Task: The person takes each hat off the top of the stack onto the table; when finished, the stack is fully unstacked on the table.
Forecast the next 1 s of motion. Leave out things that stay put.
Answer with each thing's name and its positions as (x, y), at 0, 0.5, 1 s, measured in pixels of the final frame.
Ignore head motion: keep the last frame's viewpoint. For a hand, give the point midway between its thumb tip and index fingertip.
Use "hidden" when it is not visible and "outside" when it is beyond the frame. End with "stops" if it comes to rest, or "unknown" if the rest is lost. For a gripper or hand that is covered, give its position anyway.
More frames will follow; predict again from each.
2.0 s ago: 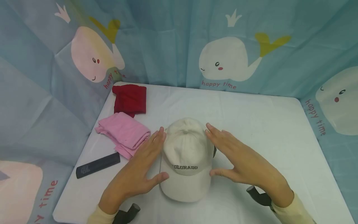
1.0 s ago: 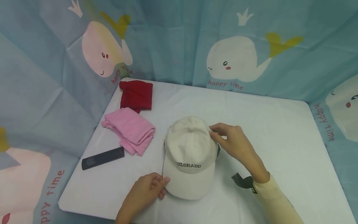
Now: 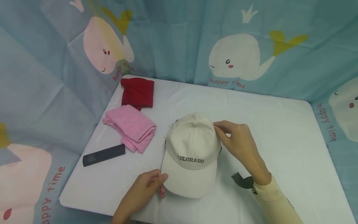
beige COLORADO cap: (192, 153) (189, 146) (184, 98)
left hand: (161, 183) (154, 175) (153, 132)
right hand: (211, 127) (210, 118) (207, 68)

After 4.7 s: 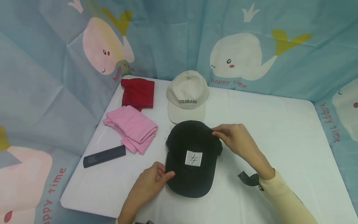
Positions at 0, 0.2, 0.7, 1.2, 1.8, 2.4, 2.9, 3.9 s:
black cap with white patch: (193, 158) (193, 158) (194, 156) (193, 154) (195, 150) (200, 131) (211, 114) (229, 91)
left hand: (166, 174) (165, 176) (164, 176) (166, 164) (166, 162) (170, 145) (176, 127) (204, 105)
right hand: (210, 134) (211, 133) (213, 130) (212, 128) (211, 123) (220, 100) (231, 76) (244, 62)

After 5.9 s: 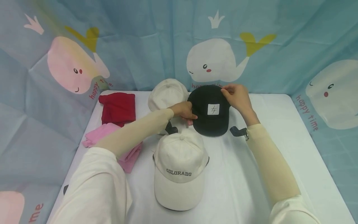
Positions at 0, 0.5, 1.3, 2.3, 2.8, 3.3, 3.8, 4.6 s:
off-white COLORADO cap: (180, 168) (180, 168) (180, 168) (179, 168) (179, 167) (178, 164) (177, 156) (234, 131)
left hand: (190, 118) (189, 119) (147, 146) (153, 183) (151, 185) (148, 185) (149, 181) (208, 157)
right hand: (220, 89) (219, 87) (205, 119) (193, 143) (193, 139) (192, 134) (195, 127) (263, 97)

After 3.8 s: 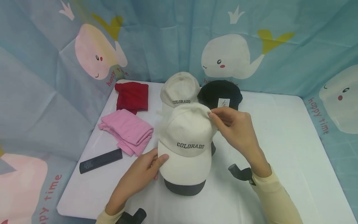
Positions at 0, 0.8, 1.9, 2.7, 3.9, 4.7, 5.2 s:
off-white COLORADO cap: (187, 143) (244, 123) (278, 107) (268, 106) (262, 107) stops
left hand: (161, 162) (218, 145) (254, 121) (248, 121) (258, 116) (169, 144) (163, 171)
right hand: (207, 116) (276, 92) (306, 78) (290, 82) (284, 77) (222, 113) (204, 134)

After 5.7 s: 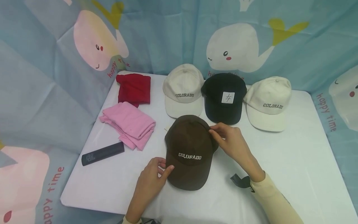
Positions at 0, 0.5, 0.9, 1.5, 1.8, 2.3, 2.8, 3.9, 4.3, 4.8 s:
brown COLORADO cap: (190, 152) (190, 152) (190, 152) (190, 150) (190, 149) (189, 148) (190, 144) (191, 131) (212, 120) (285, 116)
left hand: (166, 166) (165, 165) (165, 166) (164, 166) (163, 166) (163, 163) (162, 161) (162, 147) (180, 139) (246, 133)
right hand: (208, 133) (209, 132) (209, 130) (209, 127) (211, 126) (212, 122) (214, 116) (221, 98) (246, 87) (331, 84)

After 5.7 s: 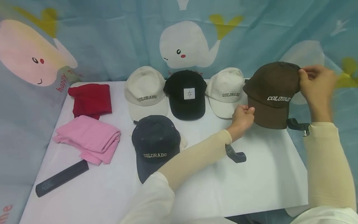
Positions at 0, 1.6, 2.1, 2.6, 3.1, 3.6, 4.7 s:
brown COLORADO cap: (272, 95) (265, 92) (264, 94) (261, 96) stops
right hand: (300, 68) (285, 74) (284, 72) (266, 53) (232, 61) (194, 99) (171, 134)

